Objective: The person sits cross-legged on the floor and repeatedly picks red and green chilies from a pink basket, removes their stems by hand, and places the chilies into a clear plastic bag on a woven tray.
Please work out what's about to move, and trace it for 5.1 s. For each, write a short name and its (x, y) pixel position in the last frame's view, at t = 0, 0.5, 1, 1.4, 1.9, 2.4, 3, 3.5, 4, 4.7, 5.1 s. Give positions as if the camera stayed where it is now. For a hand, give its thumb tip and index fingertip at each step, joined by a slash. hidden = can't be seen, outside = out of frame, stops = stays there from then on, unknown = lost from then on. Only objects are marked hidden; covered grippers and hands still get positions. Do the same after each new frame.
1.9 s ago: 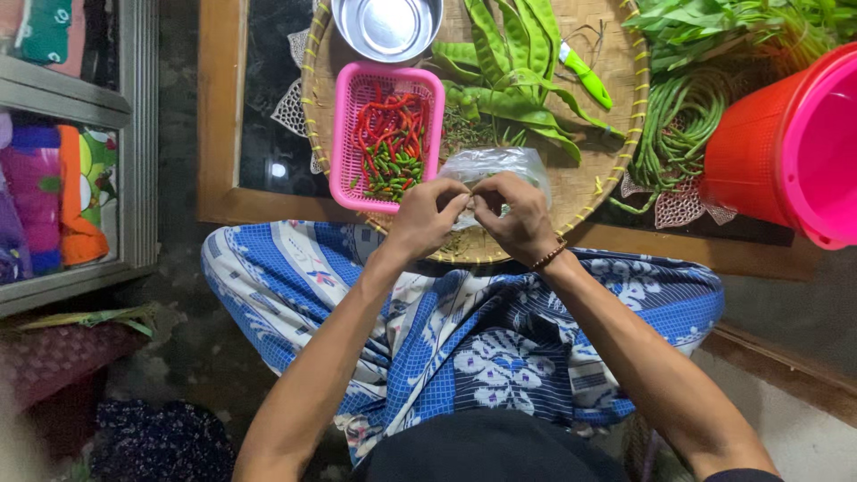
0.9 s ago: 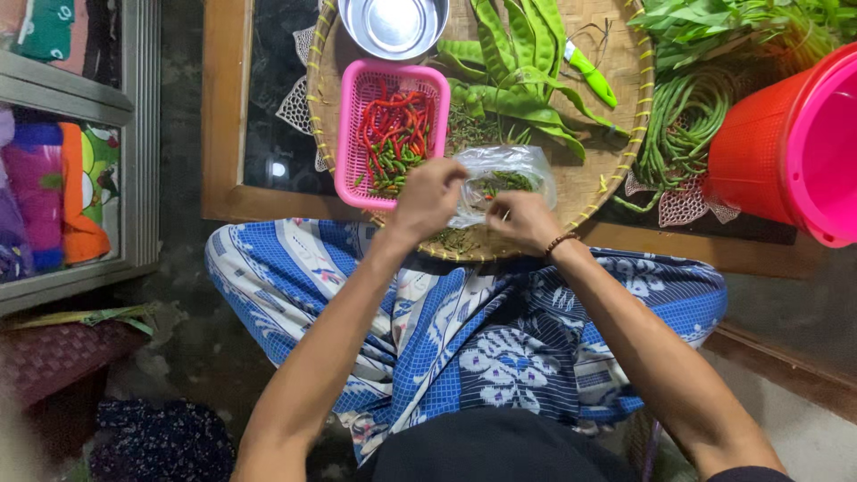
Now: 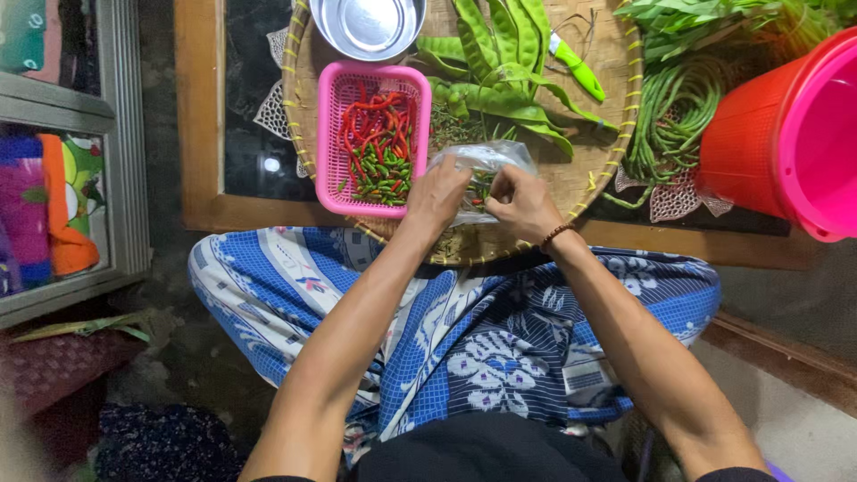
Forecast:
clear plastic bag of chilies: (481, 179) (468, 190) (474, 183) (488, 178) (482, 184) (471, 193) (461, 207) stops
small chili pepper: hidden hidden hidden hidden hidden hidden (442, 181) (420, 167) (427, 174) (425, 191) hidden
left hand: (454, 184)/(462, 177) (460, 194)/(460, 182) (450, 184)/(454, 178) (458, 178)/(460, 173) (469, 176)/(464, 177) (431, 153)/(427, 158) (390, 164)/(381, 152) (416, 172)/(414, 163) (421, 187)/(420, 172) (419, 201)/(426, 188) (424, 153)/(425, 128)
right hand: (489, 201)/(497, 196) (452, 157)/(452, 147) (481, 191)/(474, 180) (484, 204)/(477, 197) (483, 202)/(491, 195) (493, 197)/(500, 191) (449, 171)/(443, 167) (424, 176)/(421, 166) (437, 169)/(435, 167) (438, 192)/(439, 194) (482, 170)/(481, 170)

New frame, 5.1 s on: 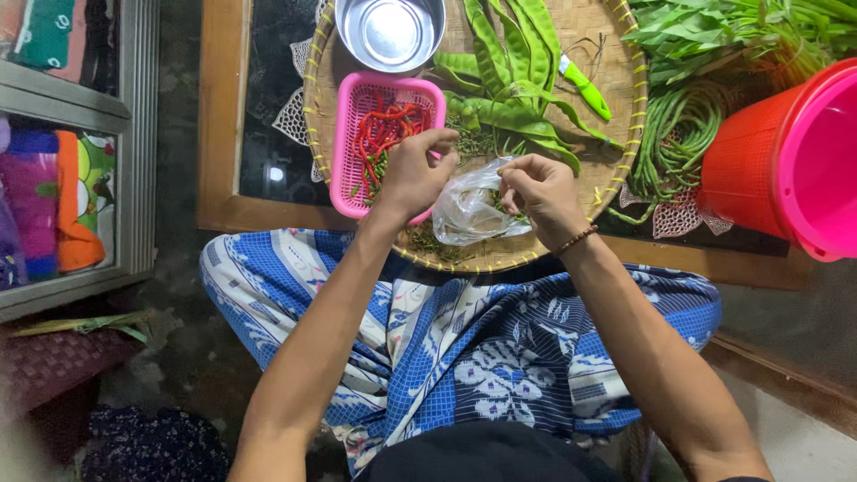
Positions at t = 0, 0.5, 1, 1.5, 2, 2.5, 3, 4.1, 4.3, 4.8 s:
clear plastic bag of chilies: (482, 205) (482, 205) (482, 205) (482, 205) (495, 195) (514, 181) (515, 176) (498, 182) stops
small green chili: hidden hidden hidden hidden hidden hidden hidden (473, 185) (468, 189) (400, 147)
left hand: (453, 155)/(454, 133) (385, 158)/(390, 155) (449, 155)/(449, 152) (421, 143)/(425, 141) (477, 198)/(482, 190) (477, 207)/(475, 209) (480, 227)/(472, 218) (472, 193)/(471, 186) (465, 194)/(465, 186) (398, 152)/(396, 151)
right hand: (506, 174)/(504, 174) (463, 158)/(464, 157) (481, 147)/(480, 142) (466, 148)/(473, 140) (494, 165)/(491, 159) (543, 188)/(539, 172) (517, 195)/(518, 178) (476, 186)/(473, 183) (473, 193)/(474, 191) (486, 154)/(485, 160)

